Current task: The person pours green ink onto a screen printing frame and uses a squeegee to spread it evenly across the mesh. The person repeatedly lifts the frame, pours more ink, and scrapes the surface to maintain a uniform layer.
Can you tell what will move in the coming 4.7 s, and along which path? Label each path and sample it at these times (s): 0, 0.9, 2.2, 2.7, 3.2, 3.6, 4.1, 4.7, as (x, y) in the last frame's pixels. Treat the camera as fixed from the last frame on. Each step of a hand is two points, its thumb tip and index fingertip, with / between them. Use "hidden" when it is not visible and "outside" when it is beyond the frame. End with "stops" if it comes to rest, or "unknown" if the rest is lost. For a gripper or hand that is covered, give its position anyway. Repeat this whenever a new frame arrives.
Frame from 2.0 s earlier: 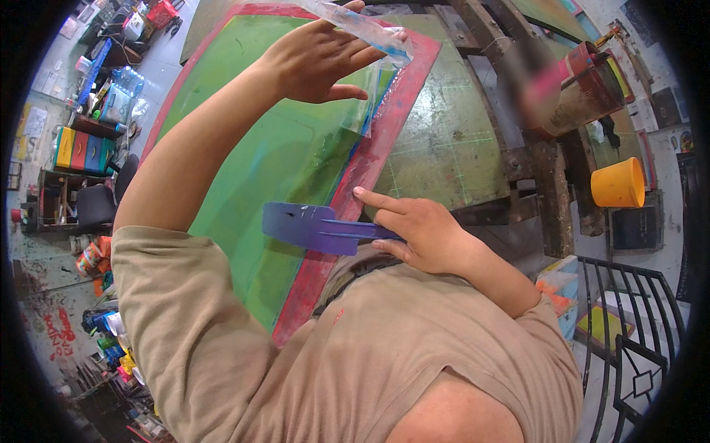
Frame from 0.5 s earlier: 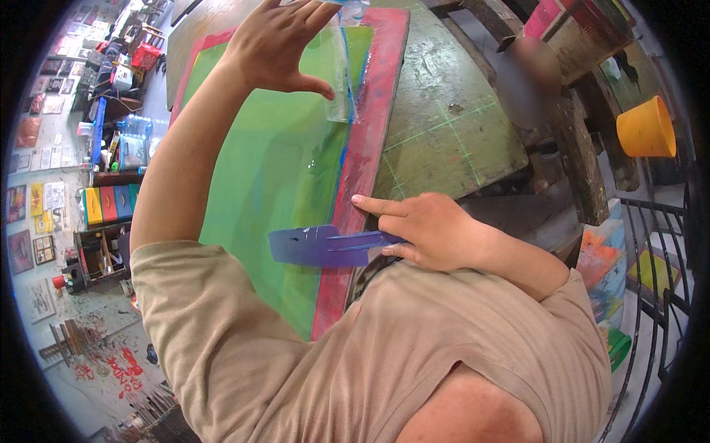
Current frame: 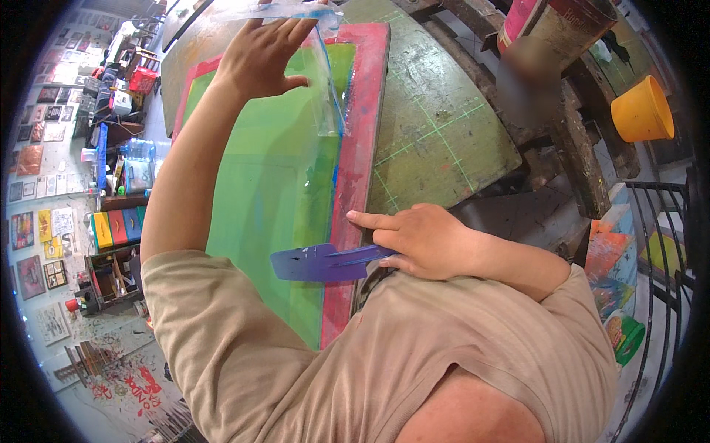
purple plastic spatula: (331, 261) (330, 265) (364, 211) (360, 199) (366, 171) (362, 173) (351, 176) (386, 133)
strip of clear tape with blue stains: (319, 31) (322, 46) (338, 14) (336, 6) (335, 9) (346, 73) (353, 73) (336, 65)
left hand: (308, 77)/(313, 14) (293, 25)/outside (349, 66)/outside (347, 81)/(335, 2) (345, 78)/(329, 3) (341, 69)/outside (343, 68)/outside (338, 65)/outside
right hand: (388, 267)/(396, 247) (393, 269)/(392, 248) (426, 222)/(400, 198) (417, 206)/(392, 181) (427, 178)/(399, 156) (433, 180)/(402, 160) (422, 182)/(392, 160) (459, 144)/(431, 124)

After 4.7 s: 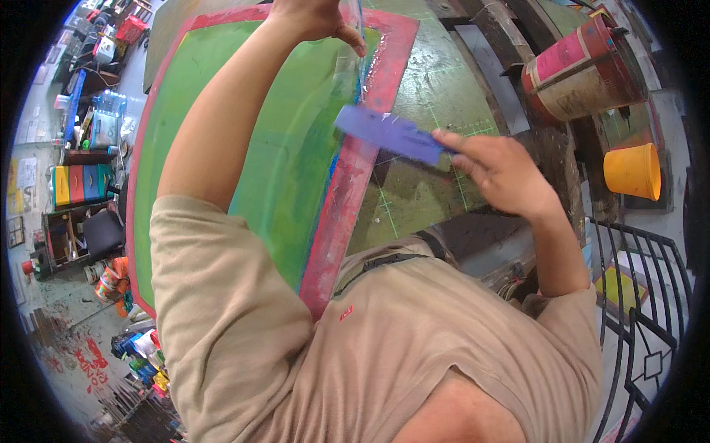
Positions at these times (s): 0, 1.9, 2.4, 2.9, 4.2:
purple plastic spatula: (402, 137) (397, 75) (397, 75) (397, 75) (564, 278)
strip of clear tape with blue stains: (353, 50) (286, 53) stops

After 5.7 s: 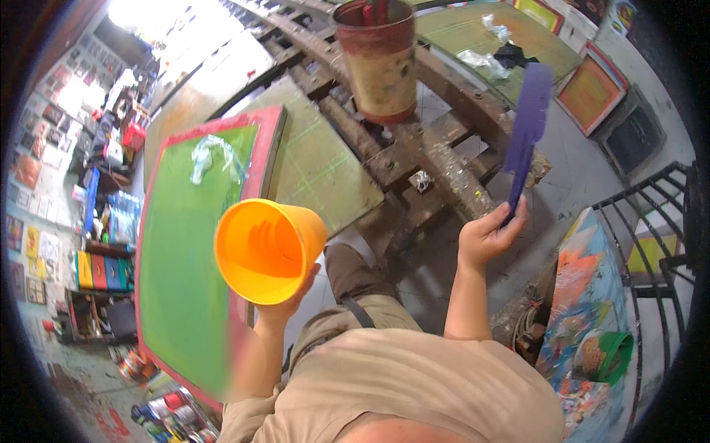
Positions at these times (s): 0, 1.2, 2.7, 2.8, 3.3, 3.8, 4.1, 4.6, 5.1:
purple plastic spatula: (526, 142) (422, 275) (335, 135) (321, 151) (277, 194) (261, 201) (254, 203) (253, 209) (251, 203)
strip of clear tape with blue stains: (213, 155) (213, 155) (213, 155) (213, 155) (226, 147) (219, 147) (222, 145) (226, 140) (229, 139)
orange plastic cup: (270, 250) (344, 253) (304, 140) stops
left hand: (317, 272)/(286, 238) (351, 253)/(314, 228) (247, 210)/(232, 195) (214, 201)/(209, 194) (242, 164)/(239, 166) (237, 167)/(237, 165) (238, 163)/(237, 159) (242, 157)/(243, 153) (246, 160)/(247, 154)
right hand: (503, 203)/(519, 194) (463, 264)/(447, 241) (431, 172)/(426, 147) (422, 184)/(415, 160) (355, 222)/(351, 200) (333, 223)/(330, 204) (331, 219)/(327, 200) (326, 220)/(319, 204) (318, 215)/(312, 200)

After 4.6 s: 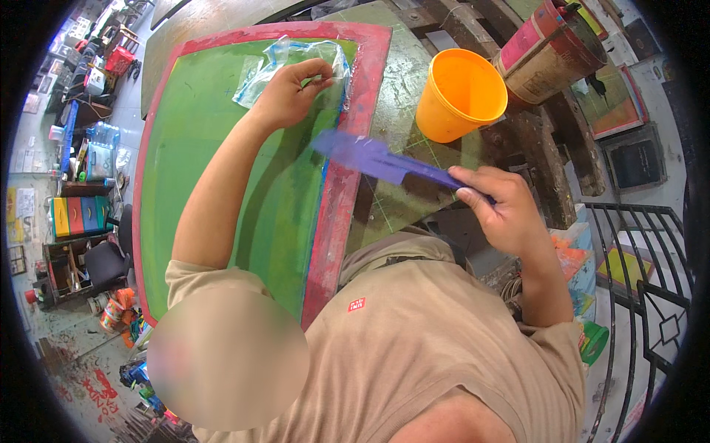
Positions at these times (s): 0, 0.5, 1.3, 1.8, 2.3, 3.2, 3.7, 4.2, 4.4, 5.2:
purple plastic spatula: (394, 165) (386, 153) (308, 228) (289, 220) (288, 219) (289, 216) stops
strip of clear tape with blue stains: (302, 53) (300, 52) (307, 51) (302, 48) (313, 43) (322, 35) (330, 28) (332, 20) (336, 19) (341, 16)
left hand: (327, 80)/(326, 75) (324, 83)/(327, 76) (329, 82)/(324, 85) (333, 98)/(326, 86) (330, 90)/(326, 86) (328, 78)/(327, 72) (330, 71)/(329, 65) (333, 61)/(331, 56) (334, 55)/(333, 52) (332, 34)/(334, 34)
right hand: (462, 191)/(455, 170) (450, 182)/(442, 162) (378, 214)/(380, 194) (360, 215)/(360, 191) (356, 218)/(363, 197) stops

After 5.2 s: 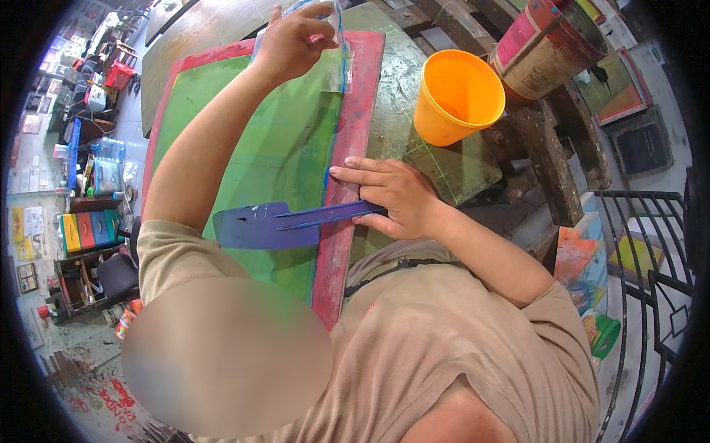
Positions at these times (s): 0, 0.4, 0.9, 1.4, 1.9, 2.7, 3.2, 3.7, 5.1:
purple plastic spatula: (294, 221) (292, 221) (291, 217) (291, 216) (298, 212) (296, 205) stops
strip of clear tape with blue stains: (331, 24) (334, 37) (336, 34) (334, 24) (341, 8) (331, 47) stops
orange plastic cup: (459, 96) (459, 96) (459, 96) (459, 96) (459, 96) (452, 96) outside (278, 62) (356, 11)
left hand: (324, 42)/(326, 41) (325, 31)/(324, 28) (325, 14)/(324, 14) (330, 1)/outside outside (433, 137)/(447, 47) outside (281, 86)/(285, 27) (383, 10)/outside
right hand: (359, 222)/(364, 203) (359, 221)/(358, 201) (359, 218)/(360, 201) (357, 218)/(360, 201) (356, 215)/(363, 199) (351, 212)/(356, 194) (354, 212)/(346, 186) (356, 214)/(356, 191) (355, 211)/(347, 184)

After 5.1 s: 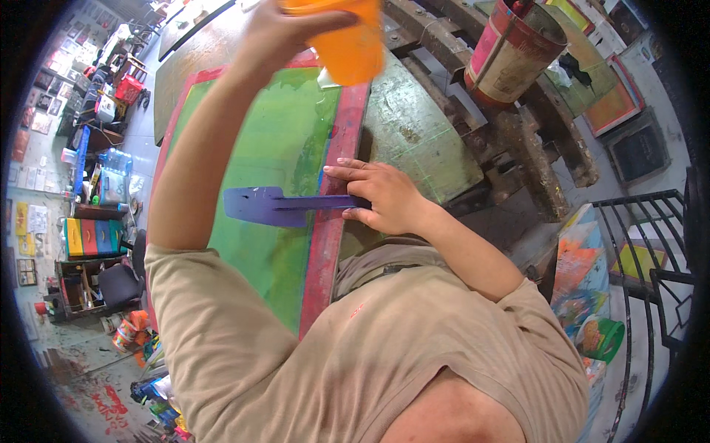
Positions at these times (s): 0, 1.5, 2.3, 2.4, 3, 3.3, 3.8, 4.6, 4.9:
purple plastic spatula: (293, 205) (287, 199) (367, 142) (370, 141) (364, 127) (364, 118) (364, 118) (281, 153) (280, 169)
orange plastic cup: (342, 35) (432, 84) stops
red screen printing frame with green mesh: (253, 183) (254, 220) (258, 222) (258, 220) (254, 218) (252, 217) (251, 217) (245, 213) (253, 206)
left hand: (363, 33)/(345, 5) (198, 368)/(207, 354) (200, 372)/(205, 356) (200, 372)/(205, 356) (199, 368)/(204, 352) (198, 368)/(204, 352) (197, 367)/(202, 351) (146, 343)/(147, 342) (163, 154)/(160, 139)
right hand: (347, 215)/(339, 190) (349, 215)/(361, 202) (410, 173)/(404, 150) (412, 174)/(406, 151) (403, 160)/(400, 138) (400, 151)/(400, 131) (404, 152)/(403, 130) (335, 181)/(329, 156) (340, 193)/(335, 170)

